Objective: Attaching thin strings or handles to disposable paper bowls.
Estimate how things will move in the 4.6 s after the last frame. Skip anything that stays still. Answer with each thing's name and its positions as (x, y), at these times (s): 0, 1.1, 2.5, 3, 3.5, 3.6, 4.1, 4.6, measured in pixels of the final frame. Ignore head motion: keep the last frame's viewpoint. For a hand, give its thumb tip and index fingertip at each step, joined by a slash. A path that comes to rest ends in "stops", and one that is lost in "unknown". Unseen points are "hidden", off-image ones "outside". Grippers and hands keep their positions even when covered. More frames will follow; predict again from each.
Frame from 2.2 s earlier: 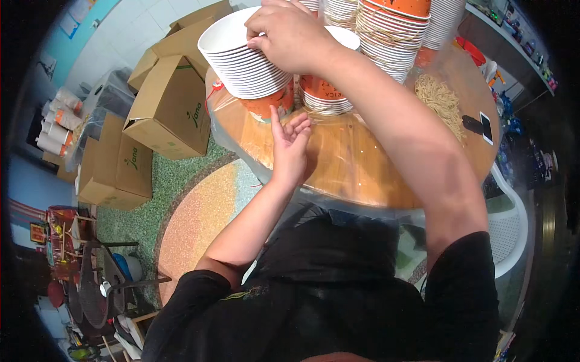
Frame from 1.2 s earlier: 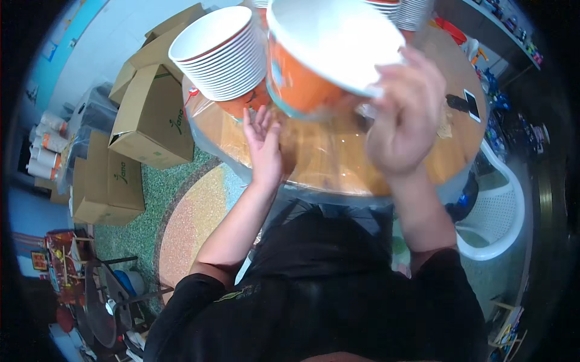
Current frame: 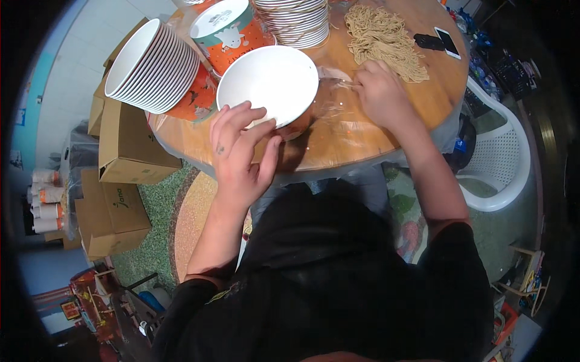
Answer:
orange and white paper bowl: (270, 89) (266, 92) (266, 100) (265, 99) (271, 103) (271, 103) (269, 96) (268, 97)
thin tan string: (350, 84) (309, 159) (300, 123) (296, 122) (290, 120) (290, 120) (294, 114) (302, 130)
left hand: (278, 136)/(275, 125) (304, 163)/(301, 155) (286, 116)/(289, 113) (288, 117)/(289, 118) (275, 100)/(265, 99) (279, 109)/(266, 115) (289, 116)/(288, 118) (281, 110)/(280, 106)
right hand: (360, 85)/(361, 84) (316, 162)/(321, 157) (302, 128)/(307, 127) (297, 125)/(304, 124) (296, 127)/(299, 126) (296, 126)/(300, 125) (294, 128)/(299, 123) (318, 136)/(320, 130)

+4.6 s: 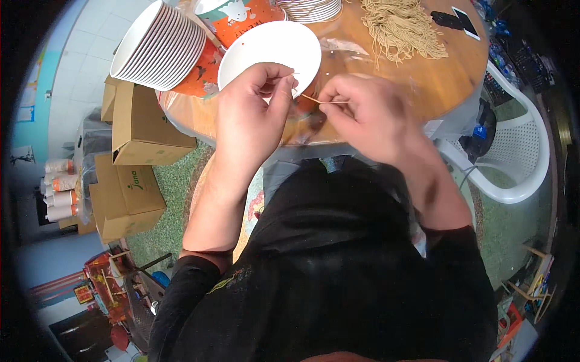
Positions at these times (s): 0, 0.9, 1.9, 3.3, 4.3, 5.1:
orange and white paper bowl: (274, 62) (274, 56) (282, 57) (284, 54) (281, 56) (279, 56)
thin tan string: (314, 100) (312, 77) (306, 78) (326, 66) (310, 83) (317, 72)
left hand: (291, 79)/(290, 76) (307, 82)/(300, 76) (300, 82)/(301, 78) (300, 80)/(299, 76) (307, 91)/(309, 76) (305, 92)/(305, 88)
right hand: (330, 106)/(332, 101) (314, 63)/(308, 56) (313, 90)/(315, 81) (314, 87)/(315, 76) (316, 76)/(312, 81) (328, 53)/(328, 51)

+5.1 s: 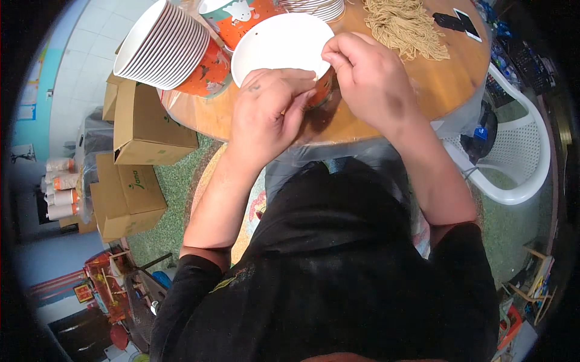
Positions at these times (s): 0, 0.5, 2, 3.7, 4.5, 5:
thin tan string: (321, 72) (315, 74) (310, 94) (327, 64) (325, 68) (323, 58)
left hand: (309, 93)/(309, 88) (315, 91)/(304, 86) (320, 70)/(318, 59) (315, 60)/(323, 44) (315, 69)/(315, 65) (318, 59)/(319, 58)
right hand: (332, 53)/(332, 52) (322, 59)/(321, 56) (320, 94)/(326, 87) (327, 73)/(330, 75) (325, 73)/(326, 72) (321, 67)/(322, 53)

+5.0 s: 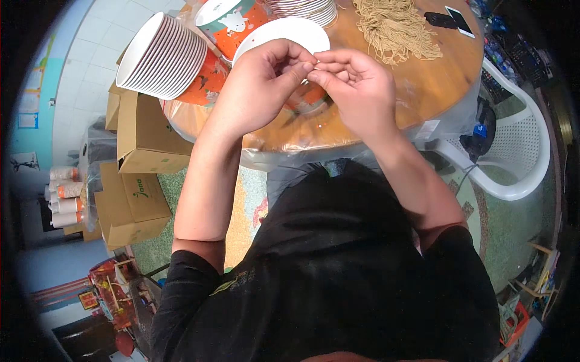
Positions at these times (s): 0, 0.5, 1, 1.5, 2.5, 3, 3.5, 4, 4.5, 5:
orange and white paper bowl: (286, 60) (286, 60) (286, 61) (283, 60) (292, 58) (296, 50) (282, 68) (266, 73) (268, 75) (263, 75)
thin tan string: (314, 65) (308, 76) (310, 73) (317, 68) (336, 93) (328, 107) (339, 76) (317, 81) (313, 64) (313, 59)
left hand: (309, 66)/(311, 65) (303, 68)/(304, 60) (303, 66)/(304, 60) (309, 68)/(313, 64) (307, 86)/(310, 66) (315, 92)/(313, 88) (256, 108)/(252, 104) (274, 126)/(259, 111) (244, 117)/(240, 93) (245, 122)/(242, 102)
right hand: (312, 74)/(313, 60) (315, 74)/(308, 70) (316, 78)/(318, 73) (319, 75)/(328, 72) (349, 95)/(361, 95) (332, 119)/(354, 124) (379, 70)/(376, 57) (372, 80)/(363, 82) (383, 65)/(361, 62) (377, 73)/(354, 68)

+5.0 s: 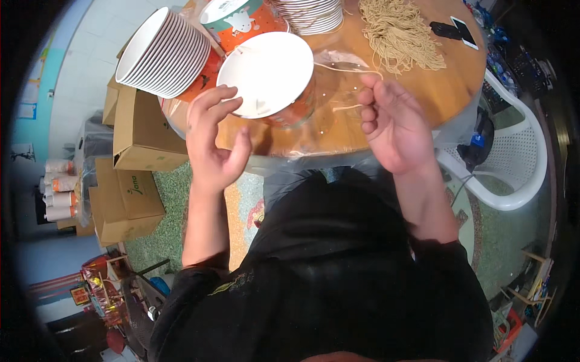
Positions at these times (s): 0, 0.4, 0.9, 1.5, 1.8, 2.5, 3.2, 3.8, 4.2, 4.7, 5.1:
orange and white paper bowl: (268, 78) (266, 78) (266, 78) (266, 78) (266, 78) (273, 76) (272, 75) (277, 76) (276, 83) (278, 80) (281, 79)
thin tan string: (321, 65) (321, 82) (313, 86) (309, 89) (310, 90) (323, 77) (325, 74) (324, 64) (304, 86) (308, 92) (308, 89)
left hand: (247, 125)/(245, 105) (320, 143)/(318, 121) (308, 145)/(306, 136) (308, 145)/(301, 141) (300, 136)/(291, 126) (292, 97)/(299, 94) (295, 98)/(300, 95) (301, 96)/(295, 96) (302, 82)/(297, 82) (307, 86)/(299, 85) (310, 101)/(313, 84)
right hand: (384, 83)/(361, 76) (360, 102)/(336, 98) (324, 145)/(331, 103) (317, 138)/(315, 131) (325, 124)/(320, 123) (320, 111)/(323, 107) (313, 104)/(317, 103) (340, 68)/(349, 58) (320, 77)/(316, 77) (314, 95)/(321, 87) (318, 94)/(330, 88)

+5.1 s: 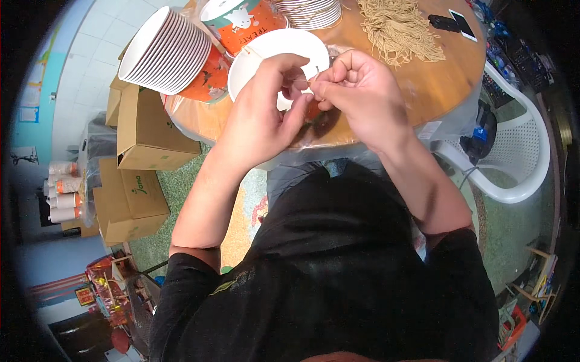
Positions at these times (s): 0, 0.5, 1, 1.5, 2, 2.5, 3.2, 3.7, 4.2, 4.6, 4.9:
orange and white paper bowl: (281, 71) (283, 65) (280, 64) (281, 64) (288, 67) (291, 64) (293, 62) (297, 66) (290, 67) (289, 67) (284, 68)
thin tan string: (308, 80) (317, 87) (318, 83) (314, 83) (314, 90) (318, 93) (316, 72) (328, 72) (333, 76) (331, 77) (329, 81)
left hand: (310, 91)/(312, 75) (309, 91)/(310, 83) (312, 79)/(316, 85) (307, 78)/(311, 82) (306, 69)/(305, 61) (305, 73)/(302, 60) (306, 67)/(311, 45) (324, 63)/(334, 50) (326, 86)/(331, 59) (326, 77)/(330, 61) (326, 74)/(328, 64)
right hand: (318, 84)/(330, 79) (319, 93)/(331, 87) (330, 88)/(335, 84) (320, 92)/(328, 84) (331, 103)/(338, 102) (330, 100)/(328, 104) (324, 73)/(324, 67) (328, 81)/(324, 79) (340, 76)/(332, 77) (341, 77)/(333, 75) (335, 90)/(333, 85)

